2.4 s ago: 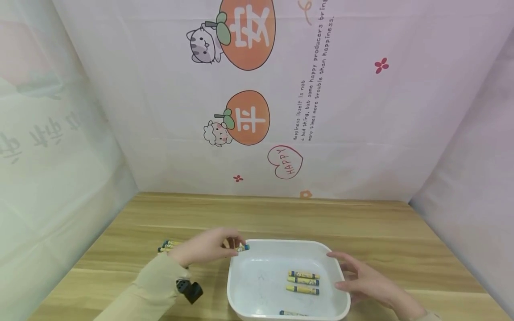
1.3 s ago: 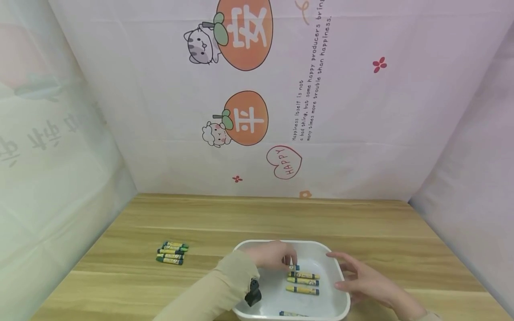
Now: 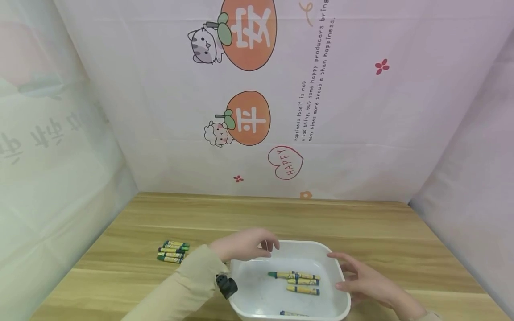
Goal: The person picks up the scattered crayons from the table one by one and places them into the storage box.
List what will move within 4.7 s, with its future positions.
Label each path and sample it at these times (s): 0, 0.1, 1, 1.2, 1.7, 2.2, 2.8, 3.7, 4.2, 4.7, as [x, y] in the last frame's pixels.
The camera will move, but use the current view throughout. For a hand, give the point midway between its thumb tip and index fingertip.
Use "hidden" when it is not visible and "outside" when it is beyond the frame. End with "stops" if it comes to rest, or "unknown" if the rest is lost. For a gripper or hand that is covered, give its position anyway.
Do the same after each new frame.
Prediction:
green crayon with yellow wrapper: [169, 259] [169, 259] hidden hidden [171, 260] [170, 259] [171, 265] [190, 256] [226, 247] [271, 254]
left hand: [279, 252] [275, 252] [212, 256] [196, 256] [183, 266] [180, 266] [179, 268] [199, 256] [235, 248] [277, 257]

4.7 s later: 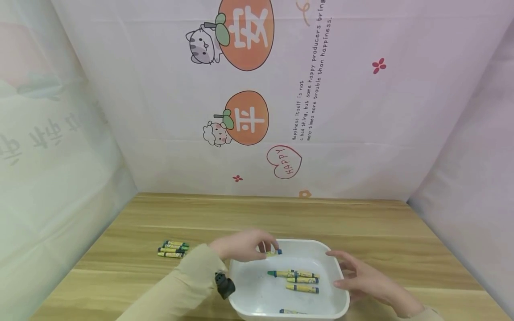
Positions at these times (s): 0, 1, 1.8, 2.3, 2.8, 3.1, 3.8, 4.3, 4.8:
green crayon with yellow wrapper: [271, 253] [272, 280] stops
left hand: [277, 256] [285, 270] [272, 261] [251, 253] [218, 254] [197, 255] [183, 262] [179, 263] [177, 262]

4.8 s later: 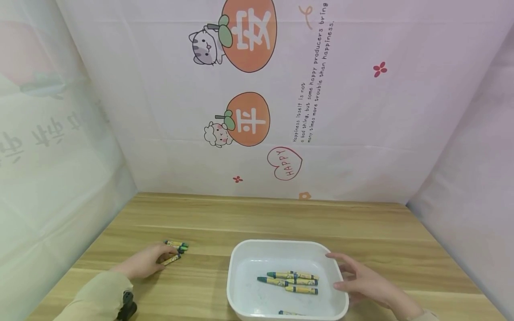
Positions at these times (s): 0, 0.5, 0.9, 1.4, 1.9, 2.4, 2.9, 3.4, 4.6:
yellow-green crayon with yellow wrapper: [169, 260] [175, 260] [190, 259] [232, 250] [281, 267] [273, 287] [270, 306] stops
left hand: [177, 262] [181, 262] [198, 258] [241, 251] [286, 268] [278, 288] [279, 273] [268, 261] [193, 253]

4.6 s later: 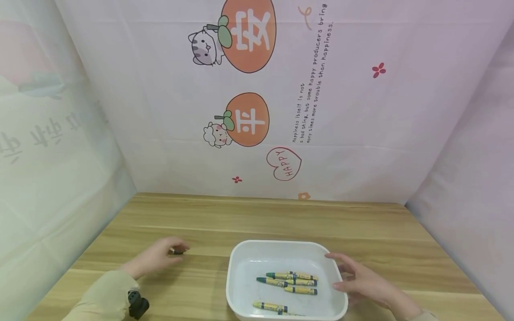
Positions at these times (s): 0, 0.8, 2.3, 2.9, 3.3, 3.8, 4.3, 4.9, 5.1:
dark green crayon with yellow wrapper: [173, 252] [170, 252] [193, 253] [249, 251] [278, 269] [278, 287] [277, 292] stops
left hand: [193, 254] [179, 257] [200, 255] [254, 252] [283, 270] [285, 290] [284, 281] [263, 261] [248, 257]

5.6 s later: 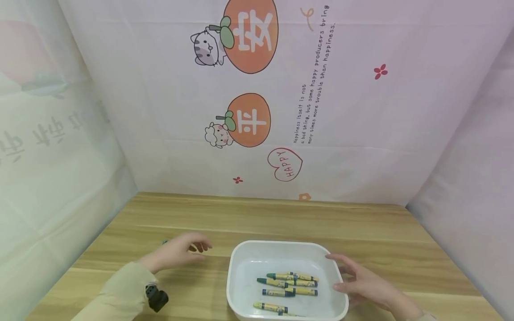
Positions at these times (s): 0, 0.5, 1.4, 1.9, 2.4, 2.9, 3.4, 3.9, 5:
light green crayon with yellow wrapper: [175, 248] [175, 248] [176, 249] [177, 252] [183, 252] [213, 251] [263, 253] [297, 278] [299, 307]
left hand: [215, 252] [185, 250] [181, 254] [181, 255] [189, 254] [219, 251] [269, 255] [302, 279] [288, 271]

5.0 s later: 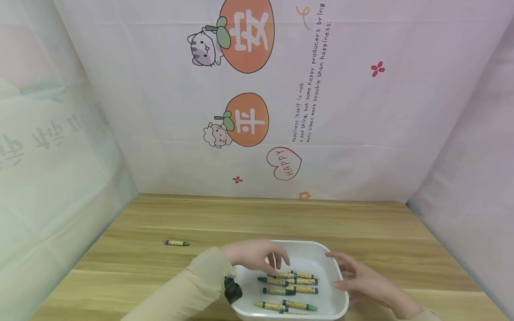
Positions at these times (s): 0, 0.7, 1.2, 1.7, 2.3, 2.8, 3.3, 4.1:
gray-green crayon with yellow wrapper: [177, 243] [177, 243] [177, 243] [177, 243] [180, 245] [184, 247] [214, 240] [303, 277]
left hand: [288, 270] [249, 256] [211, 248] [193, 246] [189, 247] [191, 251] [222, 242] [306, 281]

